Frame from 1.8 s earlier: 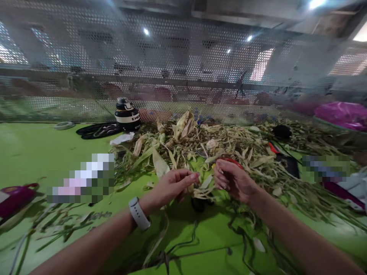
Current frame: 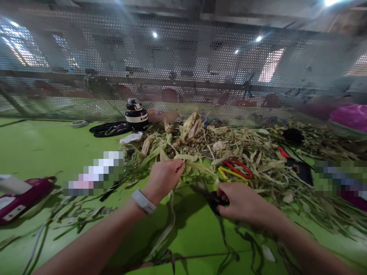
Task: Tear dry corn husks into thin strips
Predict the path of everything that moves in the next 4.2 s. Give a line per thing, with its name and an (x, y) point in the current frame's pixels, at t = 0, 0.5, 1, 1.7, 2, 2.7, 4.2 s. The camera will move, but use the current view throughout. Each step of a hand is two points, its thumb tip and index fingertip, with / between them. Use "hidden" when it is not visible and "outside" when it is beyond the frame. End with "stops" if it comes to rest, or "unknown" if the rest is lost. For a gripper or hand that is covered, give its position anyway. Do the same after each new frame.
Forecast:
black-handled scissors: (212, 198) (224, 208) (212, 189) (221, 167) (217, 172) (220, 166) (215, 174)
left hand: (185, 167)/(185, 170) (181, 162)/(180, 165) (182, 165)/(181, 170) (186, 167)/(184, 171) (184, 165)/(181, 169) (181, 162)/(178, 167) (185, 165)/(185, 170)
right hand: (222, 206)/(221, 201) (232, 216)/(231, 205) (210, 195)/(215, 192) (220, 169)/(225, 178) (221, 168)/(224, 179) (228, 161)/(221, 175) (215, 178)/(222, 183)

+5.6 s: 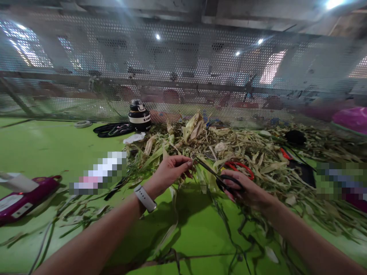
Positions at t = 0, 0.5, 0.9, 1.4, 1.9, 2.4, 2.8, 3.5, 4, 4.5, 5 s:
black-handled scissors: (218, 176) (219, 178) (228, 166) (223, 180) (215, 192) stops
pale green corn husk split into strips: (201, 171) (201, 171) (200, 167) (202, 167) (199, 172) (195, 160) (200, 167) (194, 160) (198, 162) (199, 170) (199, 163)
left hand: (195, 164)/(195, 165) (195, 164)/(195, 164) (191, 159)/(191, 160) (190, 161)/(195, 157) (190, 162)/(196, 156) (186, 156)/(192, 150) (191, 164)/(198, 161) (194, 162)/(195, 166) (201, 173)/(198, 168) (200, 173)/(201, 175) (197, 169)/(197, 166)
right hand: (223, 180)/(225, 186) (224, 178)/(224, 186) (229, 170)/(228, 174) (225, 175)/(218, 166) (210, 166)/(208, 163) (204, 159)/(201, 151) (207, 164)/(203, 166) (205, 159)/(205, 164) (204, 161)/(205, 172) (200, 168)/(203, 169) (204, 162)/(207, 168)

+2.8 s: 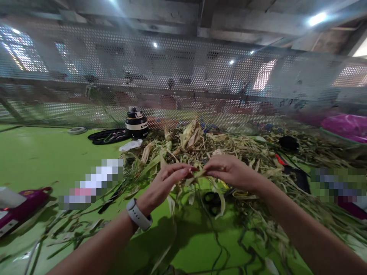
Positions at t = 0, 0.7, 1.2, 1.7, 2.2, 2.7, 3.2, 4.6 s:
pale green corn husk split into strips: (198, 176) (192, 169) (197, 170) (197, 179) (197, 172) (193, 173) (193, 173) (196, 173)
left hand: (190, 174)/(197, 170) (193, 171)/(194, 175) (200, 182)/(197, 176) (199, 182)/(199, 184) (195, 178)/(195, 174) (197, 179)/(195, 177) (195, 176)/(194, 169) (195, 180)/(195, 176)
right hand: (206, 173)/(202, 175) (204, 168)/(204, 172) (202, 169)/(204, 181) (199, 176)/(201, 177) (202, 170)/(205, 176) (198, 176)/(196, 174) (196, 182)/(195, 176) (200, 177)/(197, 177)

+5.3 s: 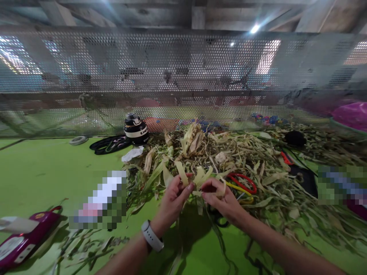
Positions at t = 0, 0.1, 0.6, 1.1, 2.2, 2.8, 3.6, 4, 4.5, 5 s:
pale green corn husk split into strips: (198, 180) (200, 181) (202, 198) (201, 197) (208, 203) (204, 195) (200, 187) stops
left hand: (194, 185)/(193, 176) (193, 185)/(194, 178) (200, 200)/(191, 213) (198, 195)/(201, 196) (208, 205)/(209, 203) (203, 197)/(201, 193) (195, 193)/(195, 180) (196, 194)/(192, 179) (196, 194)/(196, 189) (197, 189)/(190, 193)
right hand: (204, 194)/(203, 193) (203, 190)/(203, 195) (204, 200)/(197, 195) (208, 192)/(201, 192) (212, 203)/(197, 194) (208, 196)/(201, 192) (203, 186)/(202, 190) (205, 183)/(205, 191) (206, 184)/(209, 192) (206, 186)/(210, 195)

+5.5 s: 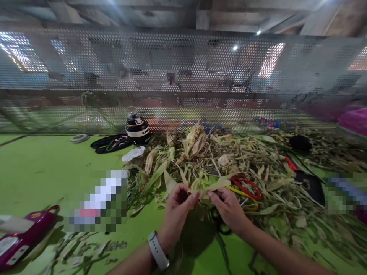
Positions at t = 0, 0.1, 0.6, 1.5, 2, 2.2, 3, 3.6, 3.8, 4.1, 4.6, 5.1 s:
pale green corn husk split into strips: (204, 189) (205, 188) (206, 191) (209, 204) (208, 208) (208, 208) (202, 195) (204, 195) (199, 190) (195, 191) (199, 186) (199, 186)
left hand: (197, 192)/(191, 195) (199, 194)/(192, 195) (197, 190)/(196, 187) (206, 200)/(206, 198) (208, 203)/(203, 215) (208, 201)/(202, 211) (198, 192)/(197, 200) (196, 190)/(194, 198) (191, 188)/(190, 193) (190, 187)/(189, 189) (195, 189)/(193, 192) (192, 190)/(191, 190)
right hand: (207, 192)/(204, 197) (208, 191)/(205, 196) (209, 193)/(203, 195) (210, 194)/(211, 198) (207, 194)/(209, 197) (208, 191)/(208, 191) (208, 194)/(210, 200) (204, 200)/(205, 208) (202, 193)/(206, 205) (197, 211)/(194, 220) (206, 199)/(204, 202) (205, 201)/(203, 204)

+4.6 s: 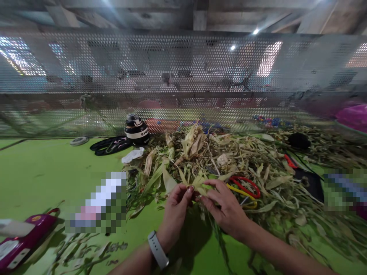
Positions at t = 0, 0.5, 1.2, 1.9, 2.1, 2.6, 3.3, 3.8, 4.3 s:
pale green corn husk split into strips: (198, 186) (198, 186) (197, 186) (199, 189) (197, 188) (198, 189) (200, 187) (202, 188) (202, 193)
left hand: (193, 189)/(192, 191) (191, 189)/(190, 190) (191, 189)/(190, 186) (191, 188)/(194, 185) (188, 186)/(191, 182) (193, 190)/(196, 186) (195, 192)/(196, 185) (200, 192)/(198, 187) (199, 191)/(200, 192)
right hand: (205, 198)/(203, 201) (204, 200)/(203, 203) (209, 200)/(203, 200) (208, 200)/(202, 196) (205, 202)/(202, 201) (205, 200)/(205, 203) (206, 205)/(204, 207) (208, 192)/(209, 192) (207, 193)/(205, 194)

